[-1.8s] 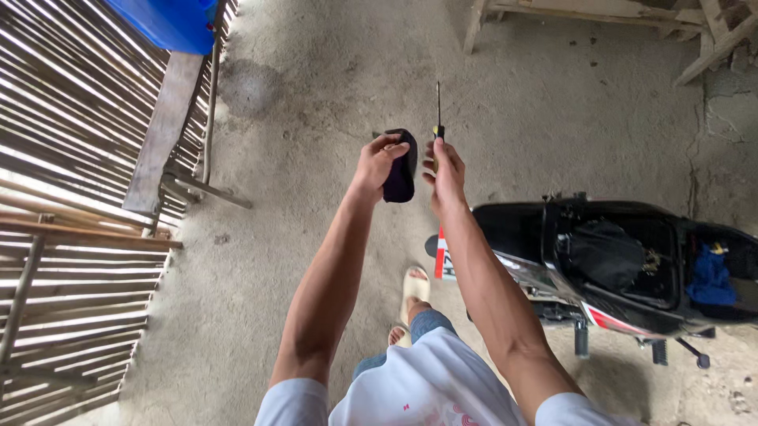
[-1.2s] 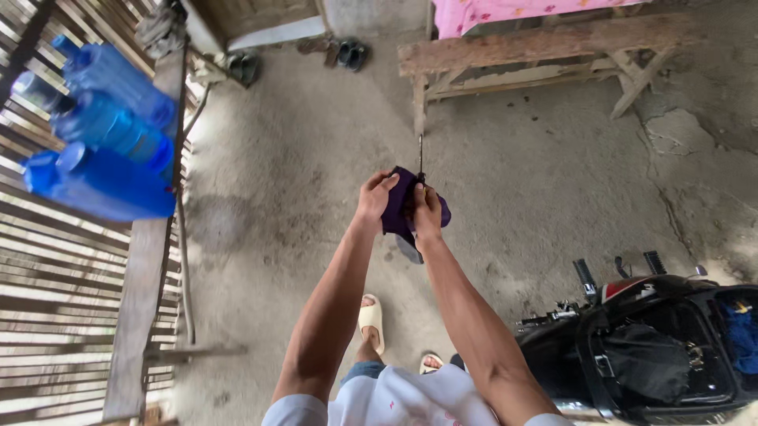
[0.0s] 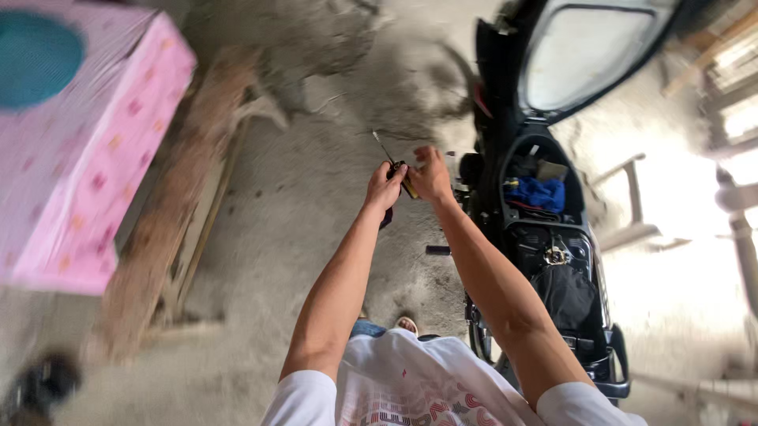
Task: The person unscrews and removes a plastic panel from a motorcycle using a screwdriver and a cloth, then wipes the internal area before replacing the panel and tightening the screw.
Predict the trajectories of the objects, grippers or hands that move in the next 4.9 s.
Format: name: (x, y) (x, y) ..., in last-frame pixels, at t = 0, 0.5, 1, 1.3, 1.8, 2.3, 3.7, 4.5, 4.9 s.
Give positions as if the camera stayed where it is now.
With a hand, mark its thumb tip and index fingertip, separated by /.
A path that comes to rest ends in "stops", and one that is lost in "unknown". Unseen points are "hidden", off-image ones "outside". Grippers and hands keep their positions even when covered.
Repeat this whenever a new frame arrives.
yellow and black screwdriver: (396, 167) (462, 85) (497, 81) (488, 85) (464, 105) (477, 87) (513, 68) (520, 99) (526, 101)
purple and grey cloth: (390, 204) (443, 109) (479, 97) (472, 103) (433, 114) (454, 102) (497, 93) (512, 108) (515, 107)
black motorcycle seat: (595, 50) (601, 18) (610, 11) (632, 83) (557, 261) stops
left hand: (405, 166)/(398, 172) (468, 75)/(467, 80) (505, 68)/(502, 77) (496, 74)/(492, 84) (470, 95)/(469, 105) (478, 82)/(478, 93) (519, 67)/(515, 80) (513, 103)/(520, 109) (522, 98)/(521, 111)
right hand: (415, 168)/(419, 154) (513, 55)/(536, 61) (527, 21)/(538, 26) (524, 73)/(534, 82) (502, 188)/(494, 186) (482, 118)/(486, 105) (513, 90)/(497, 90) (524, 95)/(527, 108) (514, 106)/(520, 118)

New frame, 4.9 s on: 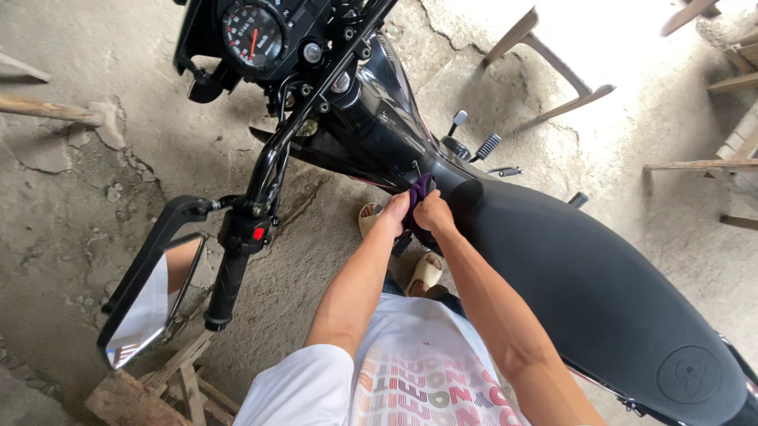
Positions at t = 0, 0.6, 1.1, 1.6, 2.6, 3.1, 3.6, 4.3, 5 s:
purple and grey cloth: (418, 199) (419, 199) (422, 203) (428, 203) (421, 209) (432, 212) (427, 191) (418, 181) (421, 177)
left hand: (416, 186)/(426, 192) (415, 189)/(424, 194) (419, 188)/(426, 190) (423, 184)/(429, 187) (405, 195)/(414, 193) (432, 212)/(439, 213) (444, 197)/(436, 202) (467, 191)/(437, 195) (464, 184)/(431, 193)
right hand: (421, 205)/(434, 201) (418, 206)/(432, 200) (424, 195)/(435, 194) (433, 191)/(440, 188) (414, 196)/(428, 188) (427, 199)/(429, 193) (427, 183)/(431, 185) (420, 186)/(422, 179) (467, 176)/(470, 174)

